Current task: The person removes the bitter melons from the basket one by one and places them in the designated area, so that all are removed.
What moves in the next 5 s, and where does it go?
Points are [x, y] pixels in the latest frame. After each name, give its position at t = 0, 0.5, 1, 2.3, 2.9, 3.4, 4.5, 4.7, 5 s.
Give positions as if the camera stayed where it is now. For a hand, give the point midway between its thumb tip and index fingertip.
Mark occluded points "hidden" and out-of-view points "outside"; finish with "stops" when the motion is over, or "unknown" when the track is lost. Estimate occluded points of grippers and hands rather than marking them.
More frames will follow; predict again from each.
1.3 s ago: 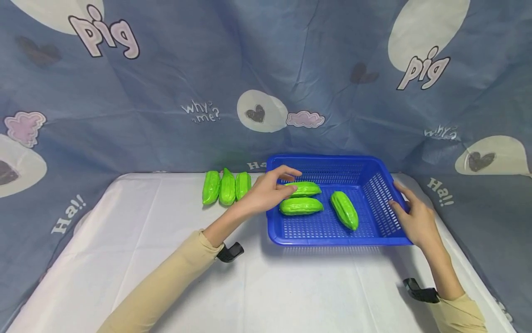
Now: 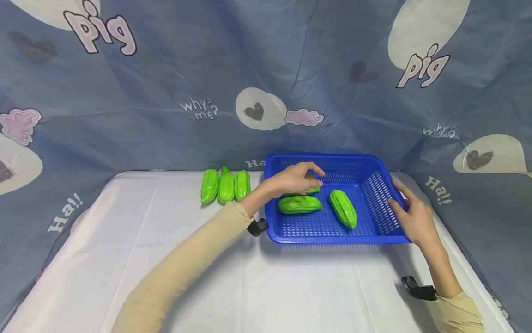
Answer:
green bitter melon: [343, 209] [343, 209] [343, 209] [344, 210] [345, 211] [346, 212] [359, 197] [362, 195] [360, 192]
left hand: [318, 181] [330, 177] [340, 171] [338, 188] [338, 194] [341, 196] [351, 180] [354, 177] [351, 172]

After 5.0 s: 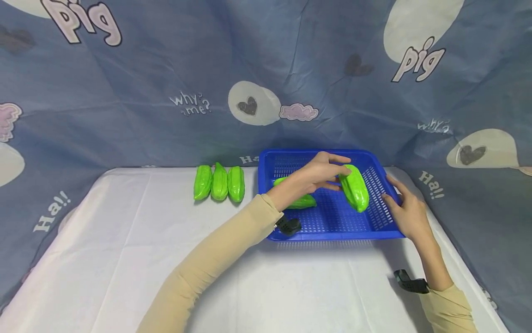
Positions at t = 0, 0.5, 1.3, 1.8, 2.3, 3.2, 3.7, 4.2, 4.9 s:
green bitter melon: [354, 188] [335, 187] [255, 185] [218, 179] [189, 176] [175, 185] [181, 190] [182, 189] [186, 184]
left hand: [346, 168] [325, 165] [245, 164] [205, 159] [173, 158] [162, 170] [167, 172] [171, 169] [176, 166]

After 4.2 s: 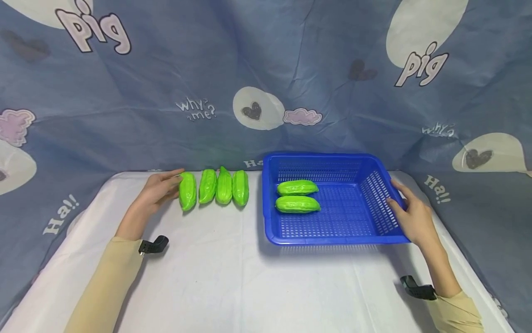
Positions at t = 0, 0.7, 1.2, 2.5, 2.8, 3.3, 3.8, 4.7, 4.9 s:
left hand: [177, 173] [181, 169] [178, 170] [196, 152] [213, 153] [239, 161] [269, 168] [310, 178] [313, 169]

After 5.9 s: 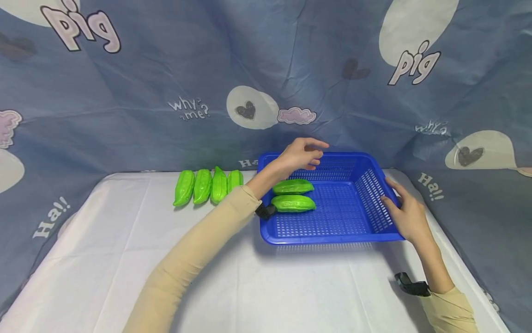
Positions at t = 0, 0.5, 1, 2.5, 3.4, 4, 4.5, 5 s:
green bitter melon: [293, 187] [293, 187] [293, 187] [303, 181] [301, 182] [276, 182] [248, 183] [221, 183]
left hand: [319, 150] [316, 157] [308, 170] [312, 171] [307, 165] [280, 162] [249, 161] [219, 163]

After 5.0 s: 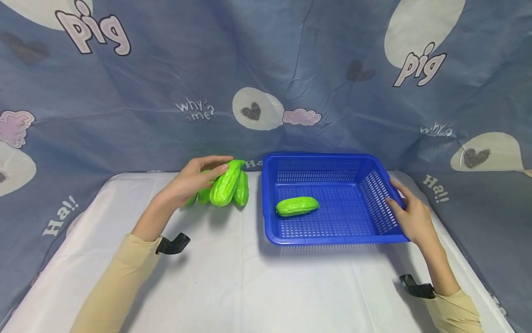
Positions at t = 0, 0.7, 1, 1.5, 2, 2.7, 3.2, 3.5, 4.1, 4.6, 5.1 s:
green bitter melon: [226, 183] [175, 176] [169, 182] [170, 189] stops
left hand: [225, 163] [170, 156] [162, 163] [161, 170] [162, 173] [162, 174] [158, 174] [157, 172] [171, 159] [199, 162] [225, 170]

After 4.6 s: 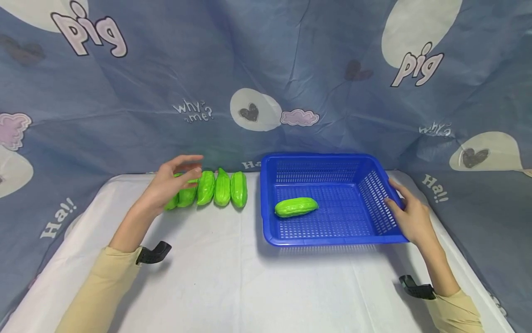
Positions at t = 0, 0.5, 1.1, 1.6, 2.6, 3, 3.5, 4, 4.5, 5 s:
left hand: [197, 163] [223, 171] [257, 171] [274, 174] [298, 177] [307, 176] [316, 176] [316, 177] [313, 182] [316, 187]

